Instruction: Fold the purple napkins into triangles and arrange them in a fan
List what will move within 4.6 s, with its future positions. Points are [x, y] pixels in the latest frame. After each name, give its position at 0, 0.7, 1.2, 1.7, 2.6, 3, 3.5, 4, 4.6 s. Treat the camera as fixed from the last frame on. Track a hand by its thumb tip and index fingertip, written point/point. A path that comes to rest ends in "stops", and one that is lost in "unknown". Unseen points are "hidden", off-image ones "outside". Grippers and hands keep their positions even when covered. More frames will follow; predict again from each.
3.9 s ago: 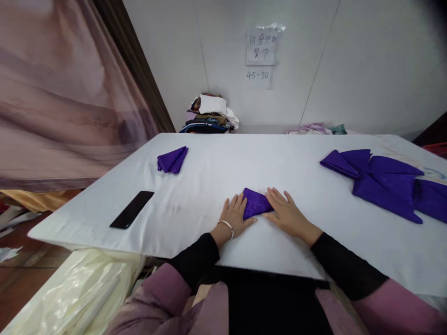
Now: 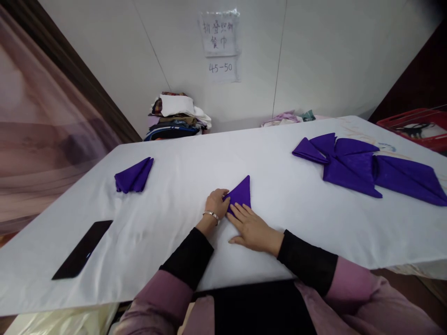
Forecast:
purple cloth napkin: [241, 197] [245, 199] [243, 199] [227, 201] [226, 205] [227, 207] [229, 208] [232, 208] [228, 207]
left hand: [228, 197]/[229, 192] [248, 180]/[246, 179] [243, 178]/[244, 177] [224, 179]/[225, 177] [223, 189]/[217, 190] [217, 186]/[215, 187] [232, 206]/[227, 191] [233, 205]/[227, 191] [227, 204]/[226, 190]
right hand: [228, 243]/[226, 213] [229, 245]/[224, 220] [229, 244]/[224, 221] [230, 243]/[223, 220] [233, 230]/[228, 211] [233, 220]/[237, 220] [237, 217]/[240, 219] [248, 205]/[256, 213] [228, 234]/[226, 206]

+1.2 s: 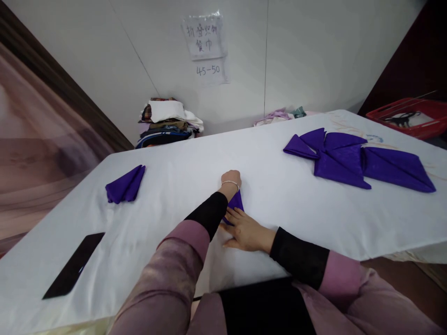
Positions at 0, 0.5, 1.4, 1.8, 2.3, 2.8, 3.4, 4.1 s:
purple cloth napkin: [236, 201] [221, 204] [219, 208] [221, 210] [223, 211] [226, 211] [221, 209] [220, 209]
left hand: [236, 179]/[237, 179] [217, 182]/[219, 179] [217, 192]/[211, 193] [210, 190]/[208, 191] [226, 208]/[221, 194] [226, 207]/[221, 193] [221, 207]/[219, 192] [209, 194]/[208, 186]
right hand: [223, 248]/[218, 225] [224, 246]/[217, 223] [227, 232]/[222, 214] [226, 223]/[231, 222] [230, 219]/[233, 221] [241, 207]/[250, 214] [222, 238]/[220, 209] [234, 237]/[234, 210]

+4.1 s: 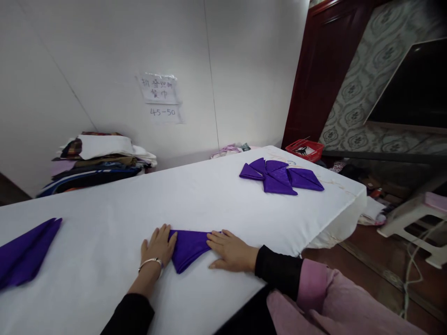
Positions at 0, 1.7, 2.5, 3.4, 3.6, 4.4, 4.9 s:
purple cloth napkin: [189, 247] [190, 247] [187, 234] [182, 235] [180, 233] [204, 235] [203, 232]
left hand: [173, 234]/[170, 225] [174, 224]/[168, 226] [187, 227]/[185, 222] [178, 229]/[175, 226] [176, 228]/[173, 225] [182, 241]/[182, 232] [192, 248]/[191, 233]
right hand: [209, 271]/[205, 242] [180, 237]/[177, 226] [194, 233]/[197, 231] [206, 238]/[209, 238] [205, 229]/[207, 228] [218, 214]/[218, 215] [182, 272]/[176, 244]

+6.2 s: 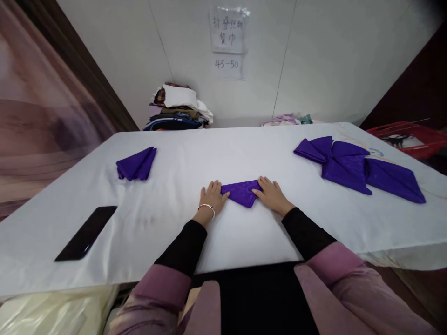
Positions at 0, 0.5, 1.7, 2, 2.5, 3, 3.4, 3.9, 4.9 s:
left hand: [228, 192]/[221, 183] [223, 186]/[217, 176] [216, 194]/[216, 198] [223, 198]/[223, 198] [215, 191]/[214, 189] [219, 191]/[221, 190] [219, 191]/[220, 191] stops

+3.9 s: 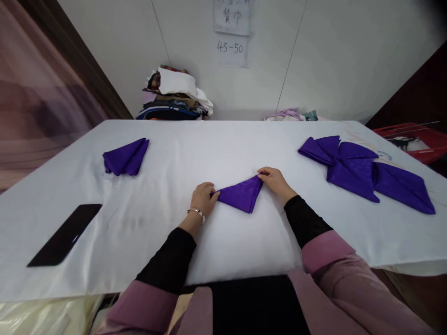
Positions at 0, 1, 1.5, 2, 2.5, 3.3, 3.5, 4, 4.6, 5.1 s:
purple cloth napkin: [242, 195] [242, 197] [241, 199] [245, 200] [249, 206] [290, 175] [300, 173] [303, 169] [306, 164] [305, 163]
left hand: [217, 192]/[216, 195] [217, 193]/[216, 195] [219, 193]/[220, 192] [221, 198]/[221, 199] [228, 208]/[230, 205] [230, 203]/[229, 197] [230, 203]/[229, 198] [230, 204]/[230, 200] stops
right hand: [259, 176]/[257, 173] [254, 177]/[248, 175] [240, 196]/[237, 185] [271, 179]/[268, 176] [259, 197]/[258, 194] [295, 175]/[305, 167] [303, 173]/[313, 166] unknown

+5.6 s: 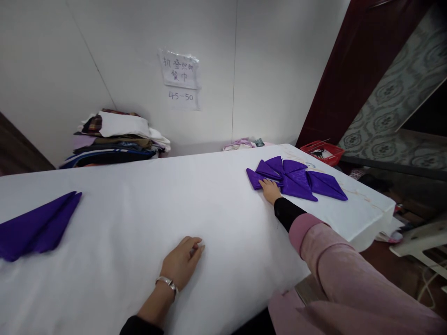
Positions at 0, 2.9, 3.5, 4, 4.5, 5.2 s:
purple cloth napkin: [38, 227] [29, 236] [52, 219] [220, 226] [220, 233] [211, 241]
left hand: [201, 246]/[202, 244] [36, 249]/[27, 253] [123, 207]/[123, 204] [231, 275]/[233, 272] [215, 248]/[204, 251] [148, 261]/[130, 252]

